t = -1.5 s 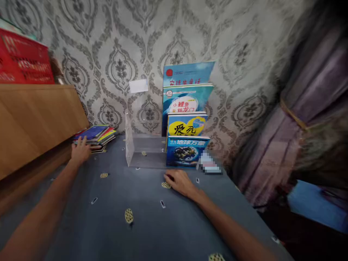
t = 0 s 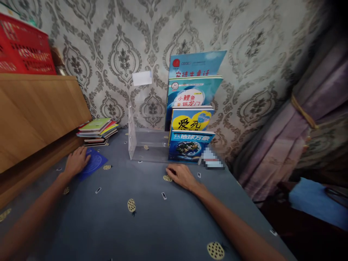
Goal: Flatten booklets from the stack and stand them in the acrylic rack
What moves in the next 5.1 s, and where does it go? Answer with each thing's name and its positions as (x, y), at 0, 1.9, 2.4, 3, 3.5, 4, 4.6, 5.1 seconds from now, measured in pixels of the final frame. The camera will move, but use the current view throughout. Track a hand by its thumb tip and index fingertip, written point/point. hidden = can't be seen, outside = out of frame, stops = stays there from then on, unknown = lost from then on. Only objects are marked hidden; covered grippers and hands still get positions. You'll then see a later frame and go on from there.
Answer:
blue booklet: (90, 162) hidden hidden (125, 186) (125, 186) (146, 198) (148, 199) (152, 199)
right hand: (167, 169)/(168, 175) (167, 171)/(168, 174) (167, 171)/(168, 173) (167, 171)/(167, 173) (170, 176)/(168, 175) (177, 182)/(174, 182) stops

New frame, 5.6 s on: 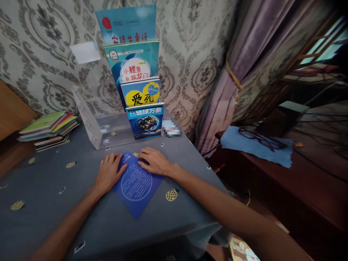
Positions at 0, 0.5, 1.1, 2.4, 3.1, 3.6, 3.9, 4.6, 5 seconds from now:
blue booklet: (136, 183) (143, 185) (147, 177) stops
left hand: (126, 163)/(124, 155) (139, 163)/(140, 153) (138, 153)/(139, 152) (135, 166)/(136, 164) (135, 165)/(139, 161) (135, 162)/(140, 159) (135, 161)/(140, 157) (139, 162)/(144, 155) (139, 163)/(142, 156)
right hand: (138, 162)/(137, 161) (138, 163)/(135, 160) (143, 158)/(139, 153) (141, 157)/(139, 151) (140, 159)/(140, 151) (140, 159)/(139, 152) (142, 157)/(140, 152) (142, 159)/(136, 150) (141, 159)/(137, 150)

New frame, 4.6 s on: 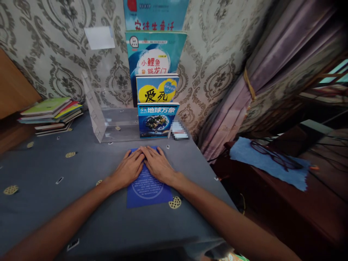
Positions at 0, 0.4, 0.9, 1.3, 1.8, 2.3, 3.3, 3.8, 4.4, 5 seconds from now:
blue booklet: (147, 177) (147, 177) (147, 177) (147, 176) (147, 176) (147, 176) (144, 169) stops
left hand: (142, 162)/(148, 155) (142, 163)/(146, 156) (142, 162)/(141, 154) (137, 161)/(140, 155) (136, 158)/(137, 153) (139, 153)/(132, 150) (142, 148)/(146, 147) (145, 147)/(154, 143) (144, 148)/(154, 146) (144, 153)/(156, 152)
right hand: (146, 159)/(140, 148) (145, 159)/(142, 149) (148, 157)/(148, 149) (154, 151)/(151, 149) (148, 156)/(149, 151) (148, 155)/(148, 150) (151, 154)/(150, 149) (160, 147)/(154, 138) (162, 149)/(154, 137) (161, 149)/(152, 142)

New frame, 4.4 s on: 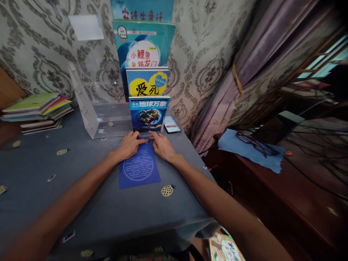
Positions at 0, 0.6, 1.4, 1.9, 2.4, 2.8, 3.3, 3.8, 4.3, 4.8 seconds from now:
left hand: (138, 143)/(148, 140) (138, 147)/(149, 145) (140, 173)/(159, 176) (140, 168)/(153, 165) (120, 148)/(126, 142) (111, 161)/(122, 158) (106, 192)/(123, 191) (127, 190)/(146, 188) (147, 183)/(162, 181) (136, 159)/(140, 150)
right hand: (155, 143)/(147, 131) (154, 142)/(146, 136) (148, 145)/(145, 138) (148, 145)/(145, 138) (148, 146)/(145, 138) (148, 145)/(145, 139) (147, 145)/(144, 141) stops

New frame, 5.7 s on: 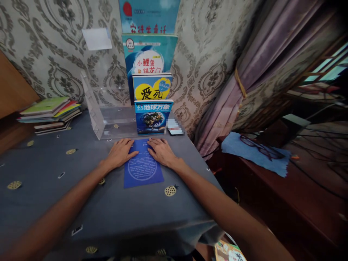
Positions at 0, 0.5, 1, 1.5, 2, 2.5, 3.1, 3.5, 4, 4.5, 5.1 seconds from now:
blue booklet: (142, 162) (148, 171) (154, 193) (163, 212) (142, 154) (143, 164) stops
left hand: (138, 151)/(135, 143) (139, 150)/(132, 146) (135, 232)/(145, 185) (144, 226)/(159, 211) (130, 157)/(133, 160) (136, 161)/(133, 157) (133, 156)/(132, 147) (133, 155)/(131, 147) (133, 156)/(133, 147) (136, 154)/(137, 145) (136, 159)/(144, 155)
right hand: (148, 149)/(146, 143) (146, 152)/(144, 146) (137, 160)/(130, 156) (135, 167)/(129, 169) (165, 125)/(149, 136) (148, 156)/(147, 147) (149, 155)/(150, 146) (140, 159)/(133, 154) (149, 151)/(145, 146) stops

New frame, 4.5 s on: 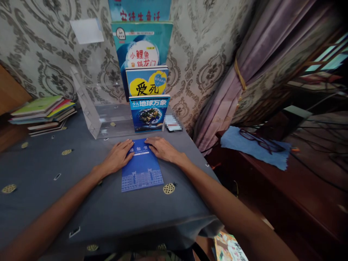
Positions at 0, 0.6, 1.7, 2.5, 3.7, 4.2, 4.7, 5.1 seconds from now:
left hand: (133, 153)/(134, 143) (133, 157)/(141, 153) (152, 184)/(164, 181) (123, 153)/(129, 145) (150, 203)/(158, 189) (146, 173)/(151, 165) (131, 149)/(130, 142) (134, 148)/(127, 143)
right hand: (149, 147)/(143, 142) (148, 149)/(143, 143) (149, 148)/(144, 140) (147, 150)/(142, 142) (147, 150)/(143, 142) (147, 150)/(143, 142) (139, 156)/(139, 144) (139, 156)/(140, 140)

